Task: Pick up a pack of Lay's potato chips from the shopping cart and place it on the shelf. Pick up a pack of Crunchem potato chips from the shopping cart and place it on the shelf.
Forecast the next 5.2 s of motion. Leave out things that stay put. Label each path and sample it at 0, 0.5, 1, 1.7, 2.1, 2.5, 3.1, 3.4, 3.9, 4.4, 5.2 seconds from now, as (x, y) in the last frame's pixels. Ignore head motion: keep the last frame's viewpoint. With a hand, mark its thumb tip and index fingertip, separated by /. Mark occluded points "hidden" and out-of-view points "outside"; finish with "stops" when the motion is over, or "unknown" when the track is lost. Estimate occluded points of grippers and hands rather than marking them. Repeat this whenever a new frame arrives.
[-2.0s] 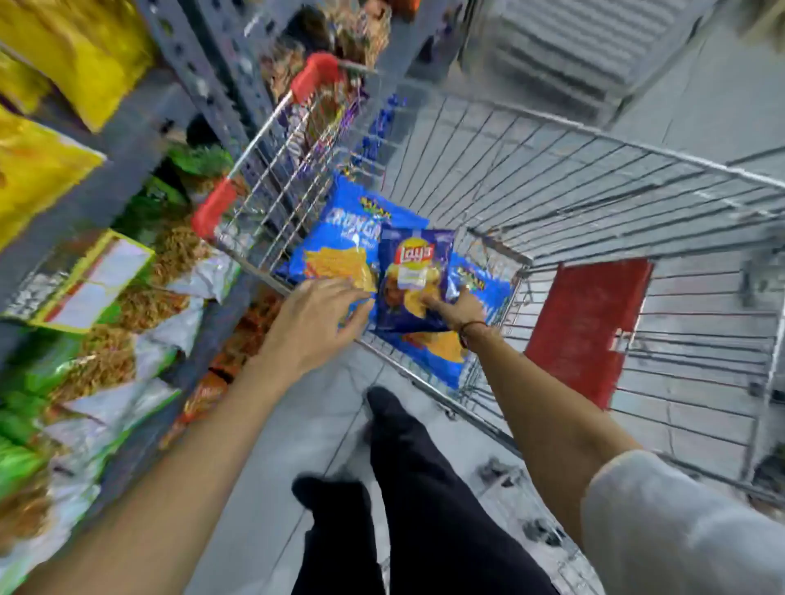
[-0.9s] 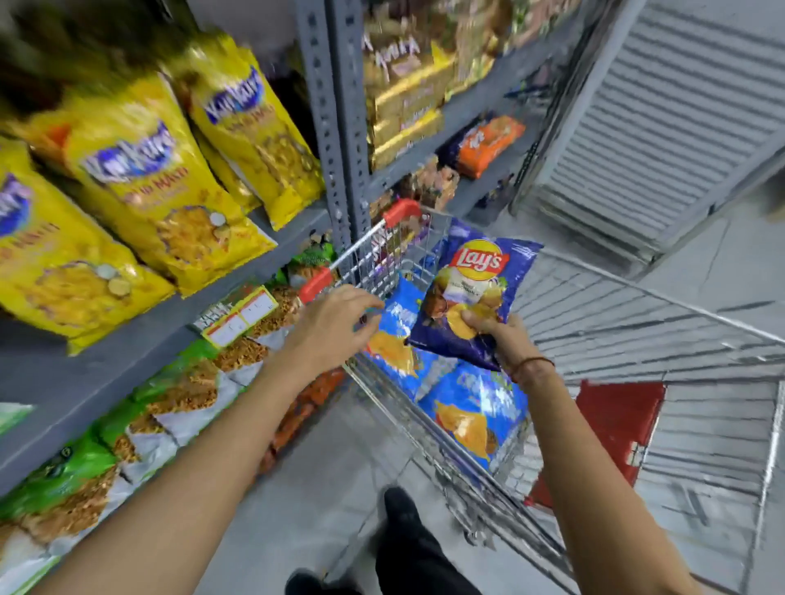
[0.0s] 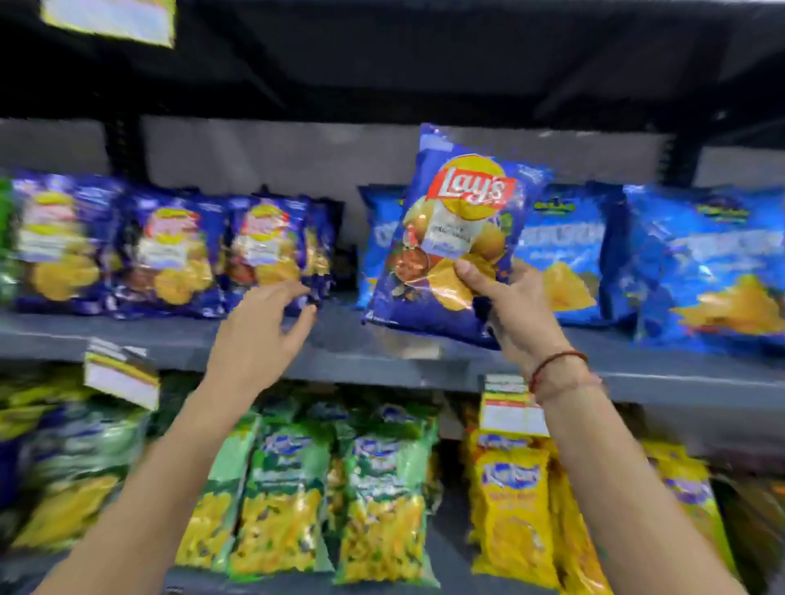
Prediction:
dark blue Lay's chips pack: (454, 239) (264, 250) (258, 259) hidden hidden hidden hidden hidden hidden hidden (313, 268)
blue Balaji Crunchem chips pack: outside outside outside outside outside outside outside outside outside outside (567, 264)
left hand: (312, 310)/(305, 295) (241, 335)/(236, 336) (256, 334)/(257, 330) outside outside outside outside outside outside outside/(733, 320) (550, 258)/(508, 232)
right hand: (453, 270)/(456, 263) (277, 270)/(287, 258) (288, 277)/(323, 264) outside outside outside outside outside outside outside (596, 292)/(628, 258)

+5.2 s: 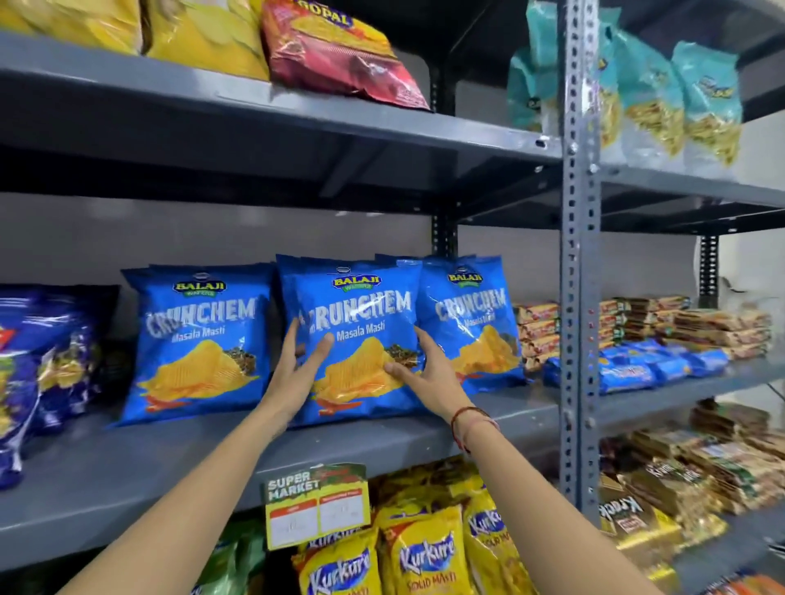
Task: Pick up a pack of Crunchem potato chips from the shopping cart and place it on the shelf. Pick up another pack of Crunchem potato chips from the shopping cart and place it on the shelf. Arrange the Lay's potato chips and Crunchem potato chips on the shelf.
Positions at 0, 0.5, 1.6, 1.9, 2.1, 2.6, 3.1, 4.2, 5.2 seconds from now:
blue Balaji Crunchem chips pack: (356, 340) (388, 343) stops
blue Balaji Crunchem chips pack: outside outside outside outside outside outside outside (286, 318) (198, 365)
left hand: (335, 337)/(300, 314) (333, 344)/(291, 328) outside outside outside outside outside (247, 378)/(240, 349) (21, 385)/outside
right hand: (383, 363)/(409, 326) (416, 373)/(443, 338) outside outside outside outside outside (308, 367)/(327, 334) (129, 356)/(178, 313)

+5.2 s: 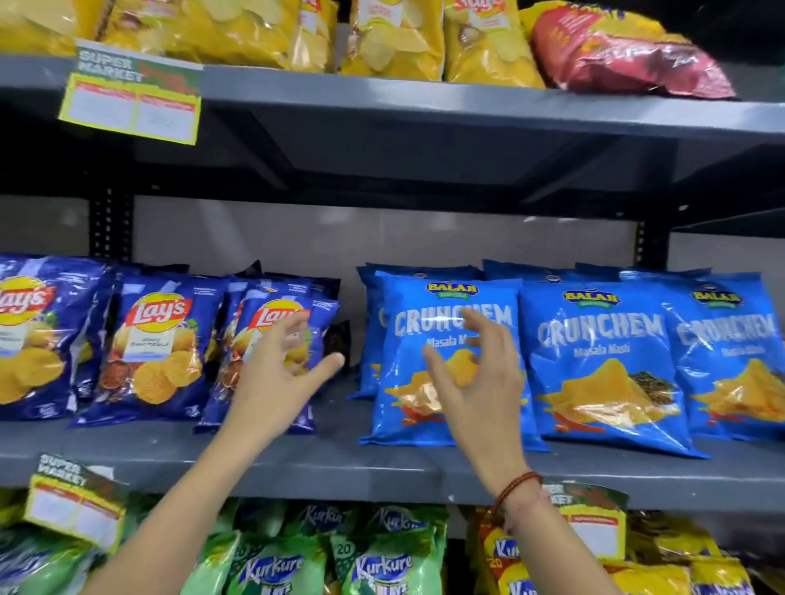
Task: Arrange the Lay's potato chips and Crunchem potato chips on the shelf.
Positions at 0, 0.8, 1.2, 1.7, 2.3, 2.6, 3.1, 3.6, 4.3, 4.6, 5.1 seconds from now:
dark blue Lay's chips pack: (272, 356) (268, 354) (264, 343) (261, 345) (262, 349) (255, 352) stops
blue Balaji Crunchem chips pack: (601, 362) (601, 362) (601, 362) (601, 362) (601, 362) (601, 362) (601, 362) (601, 362) (601, 362) (601, 362) (564, 360)
blue Balaji Crunchem chips pack: (451, 358) (451, 358) (451, 358) (451, 358) (451, 358) (451, 358) (447, 363) (435, 338) (430, 345) (436, 346) (436, 346)
left hand: (339, 357)/(311, 312) (261, 397)/(230, 345) (251, 399)/(223, 343) (217, 402)/(199, 377) (219, 382)/(202, 353) (300, 337)/(293, 315) (435, 311)/(393, 322) (419, 317)/(405, 310) (405, 332)/(386, 327) (412, 304)/(378, 281) (570, 321)/(517, 326)
right hand: (427, 346)/(457, 312) (258, 373)/(300, 339) (246, 331)/(271, 326) (239, 327)/(283, 321) (263, 330)/(320, 320) (327, 313)/(356, 290) (494, 312)/(512, 321) (459, 312)/(471, 310) (454, 314)/(482, 308) (515, 303)/(554, 273) (635, 323)/(631, 348)

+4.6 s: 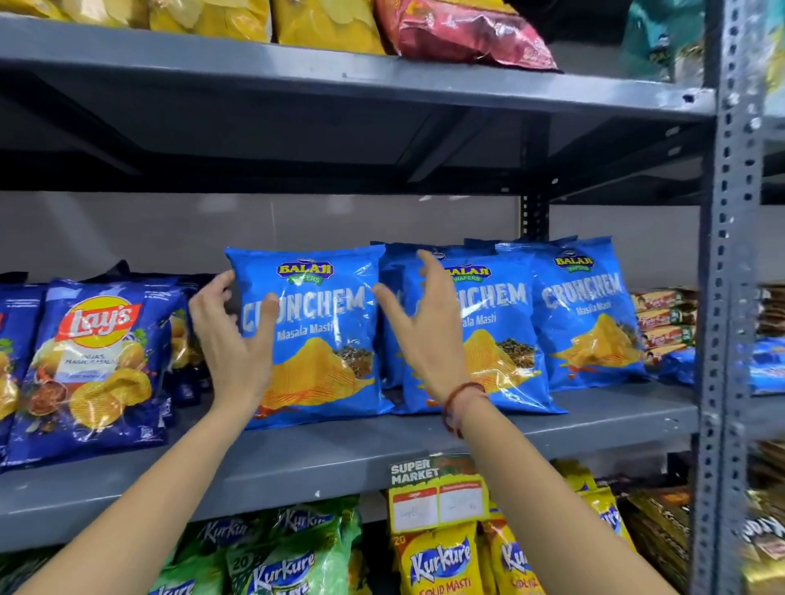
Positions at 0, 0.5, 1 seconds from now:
left hand: (271, 294)/(234, 273) (444, 296)/(404, 306) (457, 298)/(433, 319)
right hand: (377, 284)/(420, 250) (500, 292)/(506, 315) (502, 297)/(509, 299)

